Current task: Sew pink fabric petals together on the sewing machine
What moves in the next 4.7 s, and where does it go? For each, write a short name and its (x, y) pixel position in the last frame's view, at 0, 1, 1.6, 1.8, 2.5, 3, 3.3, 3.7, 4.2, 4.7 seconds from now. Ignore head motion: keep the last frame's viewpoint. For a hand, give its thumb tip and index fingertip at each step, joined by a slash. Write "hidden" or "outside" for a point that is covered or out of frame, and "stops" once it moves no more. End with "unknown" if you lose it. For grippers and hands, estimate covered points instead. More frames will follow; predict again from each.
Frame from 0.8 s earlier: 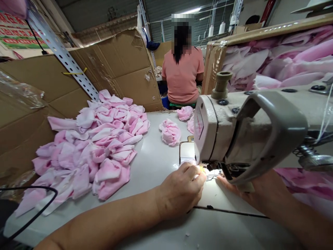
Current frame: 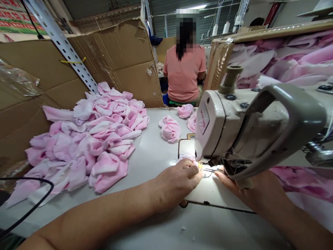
pink fabric petal bunch: (189, 160) (189, 159) (188, 157) (188, 157) (188, 158) (187, 160) (182, 175) (168, 208) (171, 229) (172, 232)
left hand: (192, 183)/(204, 179) (192, 178)/(203, 173) (190, 183)/(199, 177) (191, 179)/(197, 180) (194, 176)/(198, 178) (192, 177)/(198, 175) (176, 177)/(184, 175) (158, 200)/(162, 186) (170, 239)/(175, 215) (168, 214)/(176, 217)
right hand: (223, 173)/(223, 170) (223, 173)/(224, 173) (223, 169)/(222, 167) (223, 169)/(222, 167) (223, 169)/(224, 165) (224, 175)/(230, 170) (229, 176)/(227, 176) (210, 205)/(202, 188) (186, 236)/(186, 233) (183, 229)/(184, 225)

